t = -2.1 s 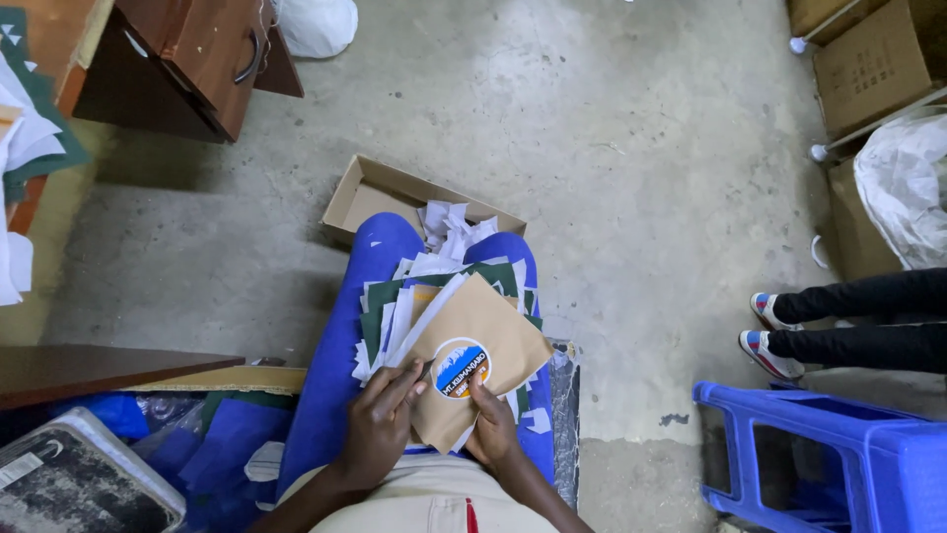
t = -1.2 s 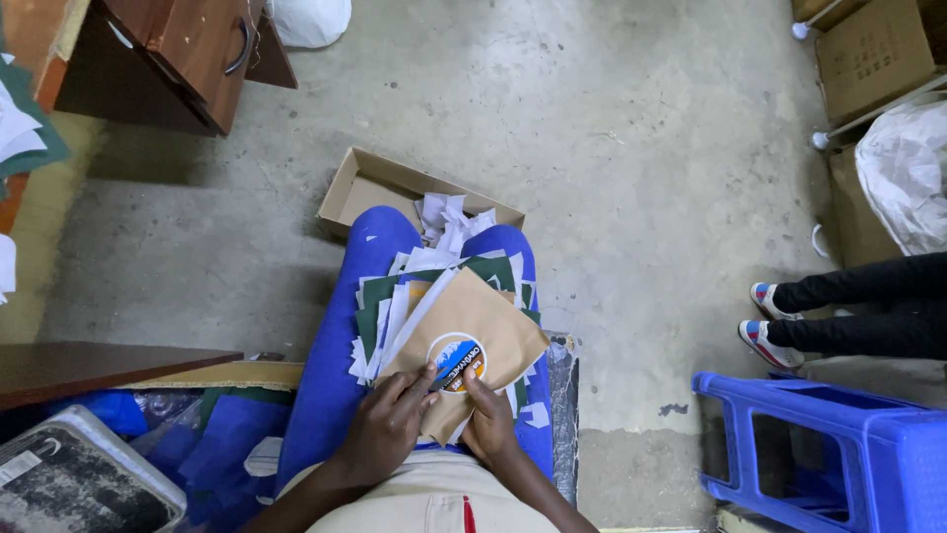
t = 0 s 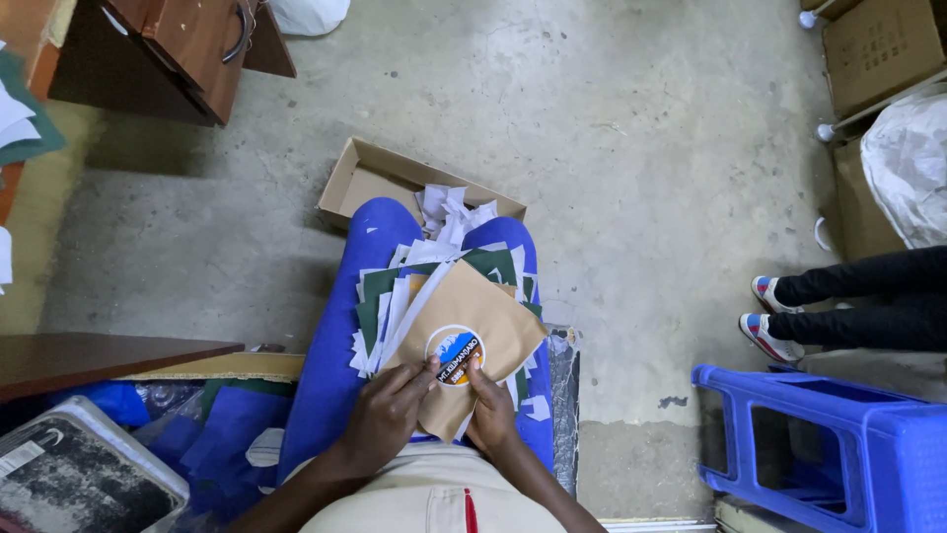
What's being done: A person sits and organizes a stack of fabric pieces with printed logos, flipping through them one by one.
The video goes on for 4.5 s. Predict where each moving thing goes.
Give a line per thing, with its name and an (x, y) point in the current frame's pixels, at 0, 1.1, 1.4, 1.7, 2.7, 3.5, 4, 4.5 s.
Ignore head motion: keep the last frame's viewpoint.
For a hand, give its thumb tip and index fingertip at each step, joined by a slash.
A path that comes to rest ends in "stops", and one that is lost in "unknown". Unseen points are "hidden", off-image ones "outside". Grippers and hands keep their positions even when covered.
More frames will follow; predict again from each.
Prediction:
tan fabric piece with round logo: (462, 346) (445, 350) (447, 351) (445, 353) (444, 355) (449, 355) stops
small purple thread snips: (434, 372) (426, 370) (420, 376) (425, 379) (431, 377) (430, 376) (430, 392) (434, 390)
left hand: (428, 383)/(438, 358) (421, 386)/(431, 359) (425, 393)/(437, 367) (426, 393)/(438, 366) (422, 388)/(437, 364) (421, 386)/(435, 362) (420, 402)/(435, 377) (422, 398)/(438, 382)
right hand: (471, 360)/(456, 340) (461, 339)/(455, 332) (462, 338)/(459, 332) (460, 339)/(460, 329) (460, 342)/(458, 333) (467, 344)/(459, 332) stops

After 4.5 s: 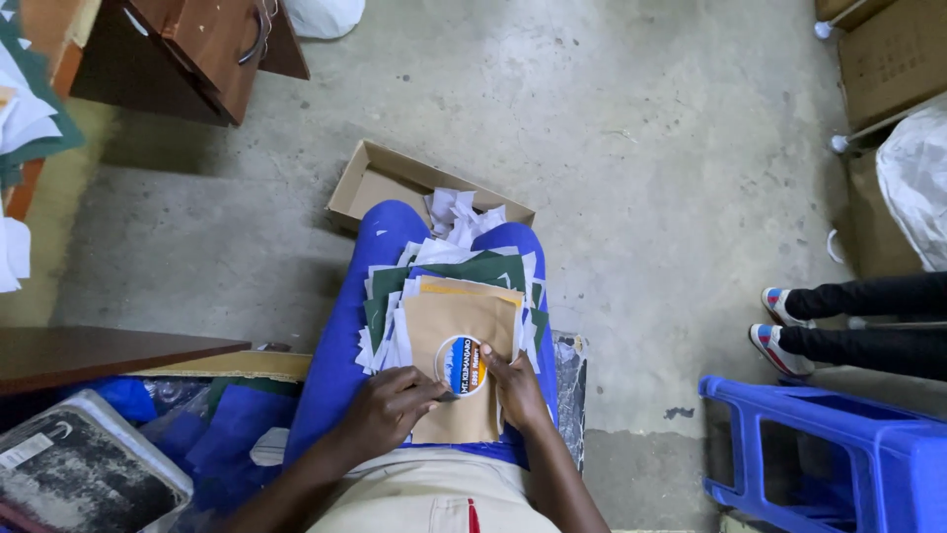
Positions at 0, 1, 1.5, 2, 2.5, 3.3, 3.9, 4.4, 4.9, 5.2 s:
tan fabric piece with round logo: (459, 364) (460, 365) (460, 366) (461, 368) (453, 371) (451, 384) (451, 384) hidden hidden hidden
tan fabric piece with round logo: hidden hidden hidden hidden hidden outside outside (455, 354) (452, 368) (451, 369)
small purple thread snips: (441, 395) (440, 390) (443, 390) hidden hidden (424, 269) outside (469, 434) (433, 363) (437, 376)
left hand: (429, 404)/(446, 388) (432, 399)/(445, 379) (434, 397)/(449, 382) (419, 328)/(431, 297) (450, 259)/(452, 253) (413, 303)/(421, 275) outside (468, 447)/(468, 436) (432, 376)/(437, 338) (436, 388)/(438, 356)
right hand: (480, 345)/(472, 329) (481, 346)/(472, 331) (482, 347)/(471, 331) (484, 353)/(478, 331) (468, 372)/(501, 362) (474, 363)/(484, 319) (474, 365)/(477, 340) (490, 368)/(475, 358) (478, 363)/(464, 341) (478, 355)/(466, 344)

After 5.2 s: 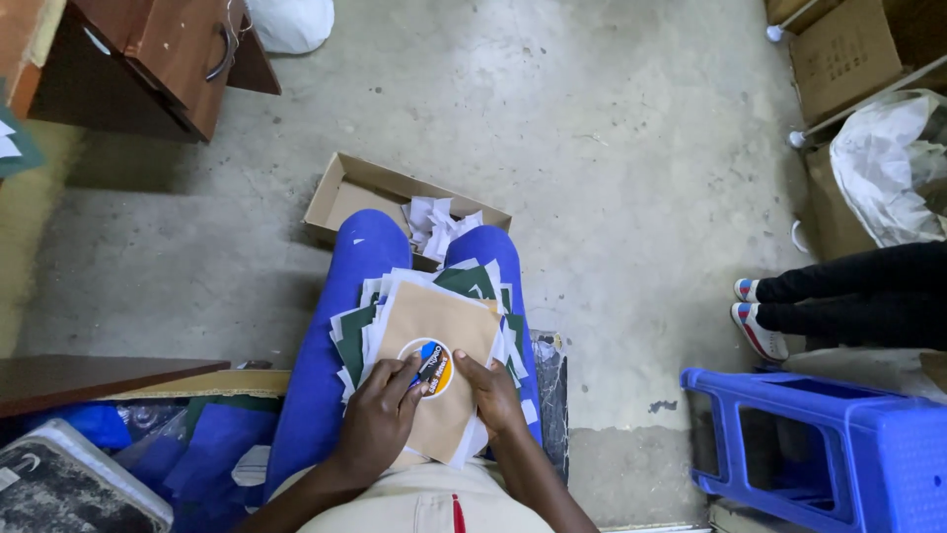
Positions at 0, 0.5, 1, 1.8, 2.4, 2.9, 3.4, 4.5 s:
left hand: (418, 388)/(419, 356) (420, 390)/(423, 360) (418, 385)/(429, 361) (418, 376)/(424, 352) (407, 391)/(423, 369) (404, 388)/(422, 372) (407, 381)/(424, 375) (407, 373)/(416, 352)

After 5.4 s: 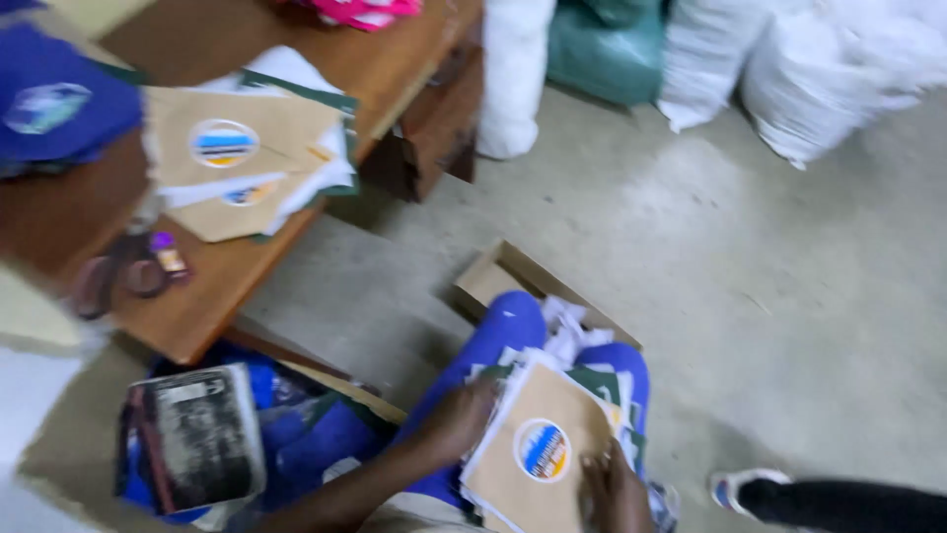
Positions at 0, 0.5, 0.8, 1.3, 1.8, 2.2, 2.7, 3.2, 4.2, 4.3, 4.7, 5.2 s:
tan fabric piece with round logo and seam: (234, 139) (239, 139) (241, 156) (249, 142) (539, 460) (544, 458) (546, 458) (567, 457) stops
small purple thread snips: (357, 265) (269, 179) (262, 180) (344, 265) (436, 362) (517, 447) (521, 448) (539, 455) (531, 474) (533, 473) (529, 464) (529, 465)
left hand: (494, 395)/(506, 380) (243, 192)/(256, 198) (243, 199)/(249, 188) (232, 212)/(250, 174) (466, 434)/(522, 442) (520, 460)/(533, 424) (534, 462)/(535, 423) (529, 465)/(547, 431) (521, 483)/(535, 465) (521, 481)/(539, 465) (520, 475)/(532, 451) (518, 476)/(529, 449)
right hand: (588, 458)/(609, 439) (610, 448)/(634, 426) (607, 456)/(610, 443) (606, 457)/(589, 449) (564, 469)/(581, 443) (572, 464)/(568, 448) (549, 468)/(549, 456) (570, 452)/(577, 431) (575, 450)/(574, 432) (578, 451)/(581, 430) (570, 457)/(565, 446) (570, 457)/(566, 441)

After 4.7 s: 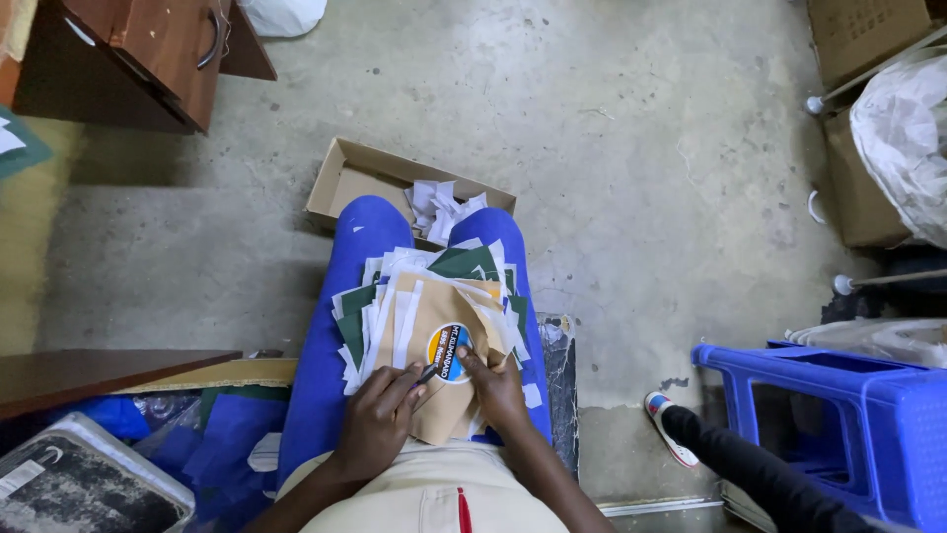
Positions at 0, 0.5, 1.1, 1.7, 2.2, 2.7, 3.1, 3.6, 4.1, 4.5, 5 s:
small purple thread snips: (423, 376) (423, 377) (419, 366) (414, 359) (412, 361) (414, 362) (414, 362) (419, 358) (418, 355) (411, 348) (411, 350)
left hand: (418, 390)/(421, 363) (417, 392)/(417, 363) (412, 379)/(420, 350) (408, 370)/(420, 342) (405, 371)/(416, 346) (408, 369)/(417, 346) (410, 369)/(418, 347) (412, 364)/(420, 349) (404, 365)/(415, 342) (412, 360)/(425, 337) (410, 361)/(425, 335)

